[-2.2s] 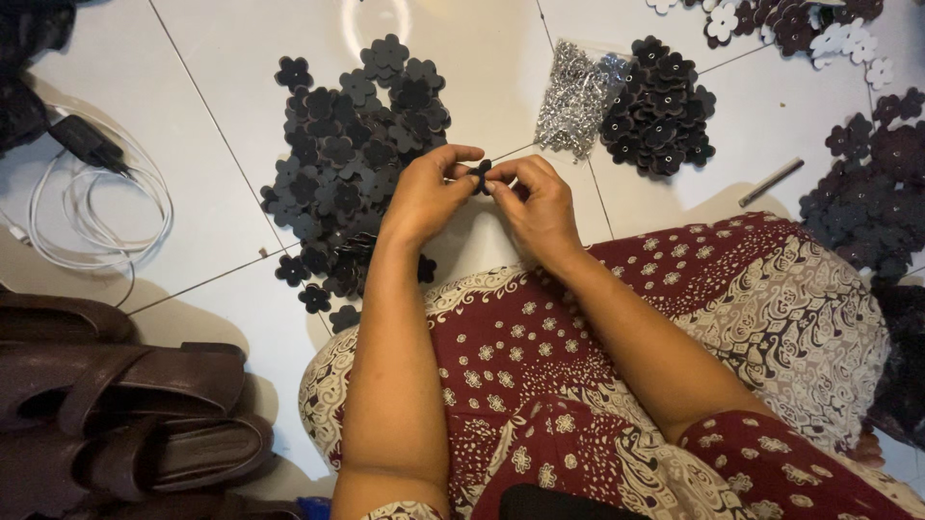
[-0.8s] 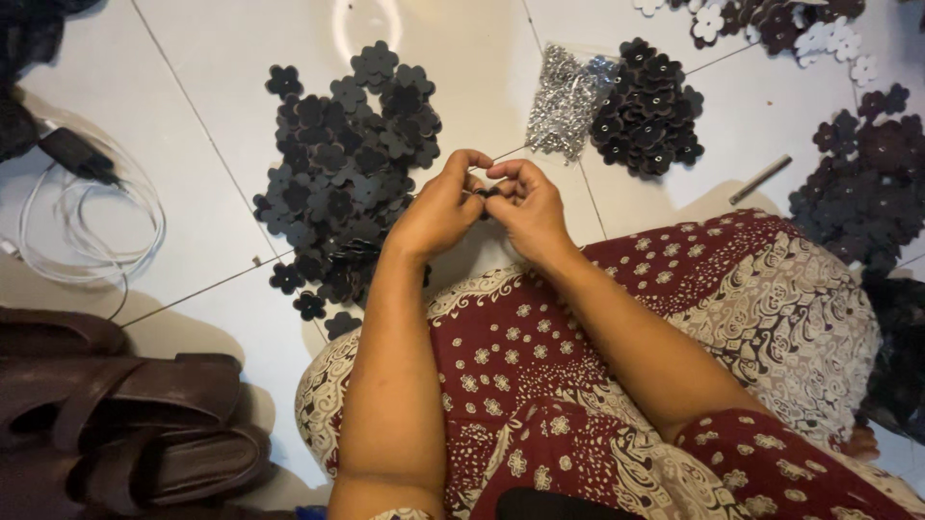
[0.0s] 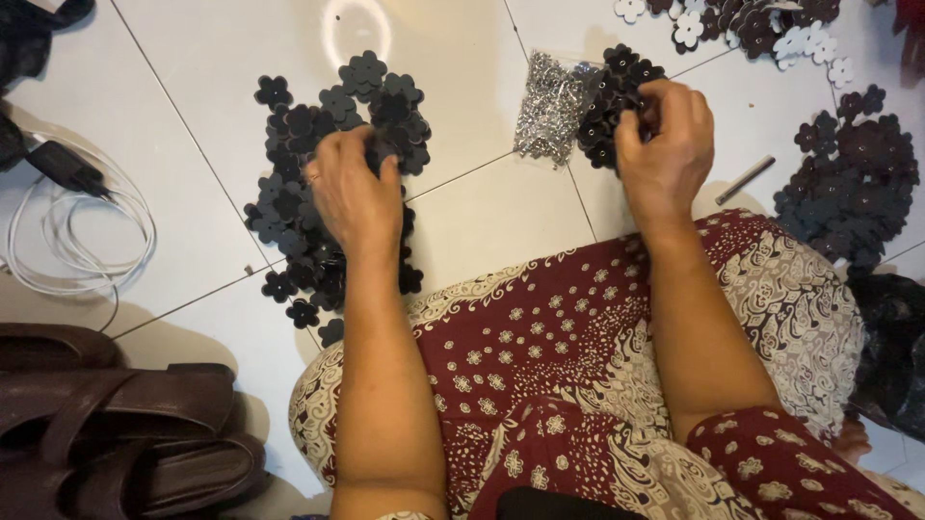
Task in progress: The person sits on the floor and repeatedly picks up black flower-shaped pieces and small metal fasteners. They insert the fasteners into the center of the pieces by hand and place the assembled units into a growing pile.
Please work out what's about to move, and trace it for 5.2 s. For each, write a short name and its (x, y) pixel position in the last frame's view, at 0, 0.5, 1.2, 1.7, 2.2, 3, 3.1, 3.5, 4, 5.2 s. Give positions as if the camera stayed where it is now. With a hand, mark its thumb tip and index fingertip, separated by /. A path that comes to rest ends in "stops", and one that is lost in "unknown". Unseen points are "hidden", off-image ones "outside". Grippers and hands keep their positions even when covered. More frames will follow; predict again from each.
black flower-shaped piece: hidden hidden (432, 137) (456, 150) (461, 167) (462, 175) (464, 176) (479, 182) (473, 184) (656, 108)
small silver metal fastener: hidden hidden (480, 193) (477, 185) (474, 176) (468, 177) (468, 178) (485, 170) hidden hidden
left hand: (394, 164)/(365, 131) (372, 162)/(364, 150) (425, 144)/(422, 145) (437, 165)/(448, 143) (450, 157)/(454, 155) (456, 160)/(463, 162) (459, 161)/(465, 164) (474, 186)/(475, 173) (465, 196)/(461, 161) (402, 175)/(381, 137)
right hand: (623, 121)/(632, 102) (556, 168)/(559, 165) (487, 194)/(484, 185) (485, 190)/(476, 179) (480, 179)/(479, 172) (474, 180)/(474, 175) (474, 184)/(474, 178) (479, 184)/(489, 165) (480, 194)/(483, 171) (634, 117)/(656, 87)

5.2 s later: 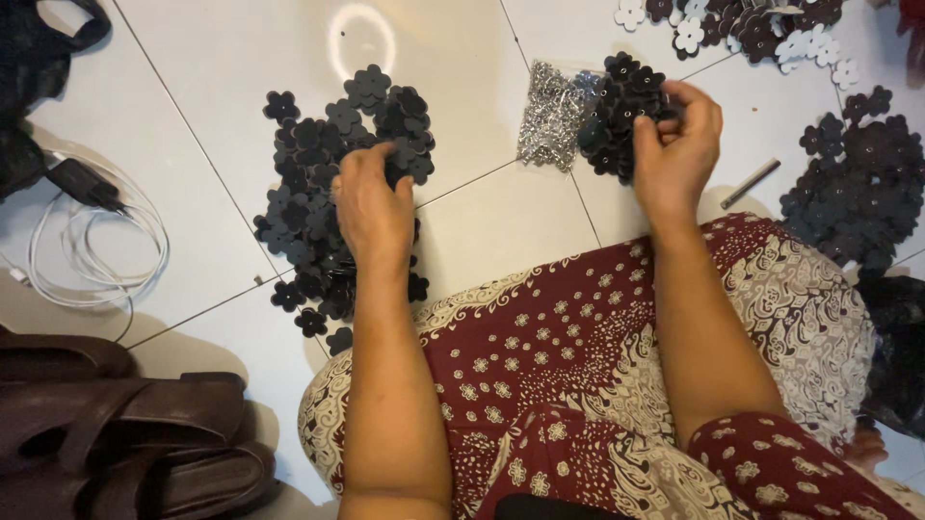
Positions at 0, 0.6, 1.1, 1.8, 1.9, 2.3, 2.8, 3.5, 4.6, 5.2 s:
black flower-shaped piece: hidden hidden hidden hidden hidden hidden (349, 170) (456, 168) (460, 170) (464, 166)
left hand: (407, 184)/(386, 147) (393, 194)/(371, 162) (378, 183)/(359, 170) (385, 185)/(354, 159) (386, 184)/(355, 156) (388, 182)/(360, 166) (356, 183)/(337, 171) (443, 175)/(442, 156) (451, 173)/(453, 154) (459, 177)/(456, 149)
right hand: (637, 123)/(658, 93) (541, 167)/(545, 159) (544, 165)/(547, 162) (513, 189)/(513, 181) (515, 189)/(513, 182) (509, 190)/(508, 178) (511, 189)/(508, 178) (487, 186)/(485, 177) (472, 178)/(467, 169) (476, 181)/(481, 157)

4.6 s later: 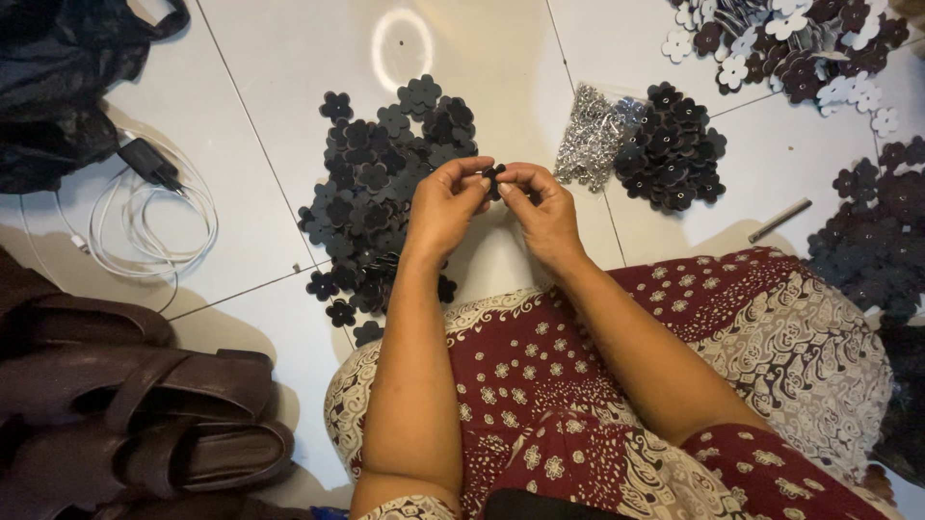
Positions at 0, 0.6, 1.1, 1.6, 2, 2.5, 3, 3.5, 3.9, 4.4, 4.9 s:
black flower-shaped piece: (493, 181) (497, 177) (500, 202) (515, 205) (689, 144) hidden hidden hidden hidden hidden hidden
black flower-shaped piece: hidden hidden hidden hidden hidden hidden hidden (438, 159) (438, 163) (469, 186) (484, 194)
left hand: (485, 182)/(488, 164) (492, 187)/(491, 160) (495, 211)/(498, 174) (481, 201)/(477, 163) (415, 195)/(387, 165) (419, 183)/(398, 180) (405, 180)/(386, 172) (435, 166)/(421, 151) (439, 168)/(434, 166) (465, 188)/(464, 172) (476, 198)/(479, 181)
right hand: (504, 189)/(500, 180) (507, 193)/(514, 169) (504, 210)/(510, 180) (524, 210)/(532, 174) (672, 148)/(698, 119) (564, 186)/(567, 181) (570, 185)/(574, 181) (573, 185)/(579, 184) (572, 186)/(576, 180) (566, 186)/(571, 178) (562, 188)/(568, 182)

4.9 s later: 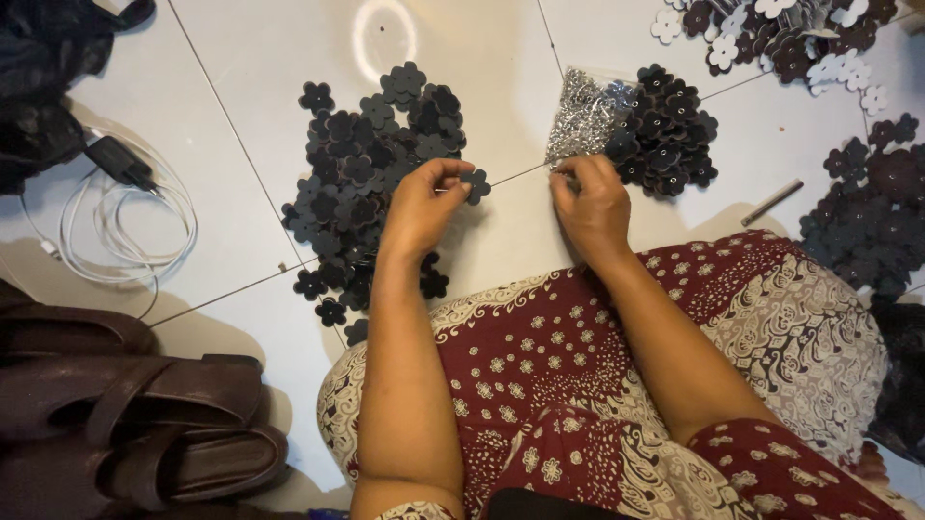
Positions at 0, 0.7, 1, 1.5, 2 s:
black flower-shaped piece: (474, 185) (474, 184) (479, 180) (486, 182) (495, 191)
small silver metal fastener: hidden (530, 174) (498, 182) (486, 188) hidden
left hand: (466, 190)/(468, 172) (467, 171)/(467, 169) (471, 184)/(468, 153) (478, 186)/(485, 154) (486, 198)/(495, 165)
right hand: (553, 177)/(558, 171) (531, 181)/(533, 175) (504, 189)/(508, 183) (489, 196)/(496, 188) (494, 200)/(501, 182)

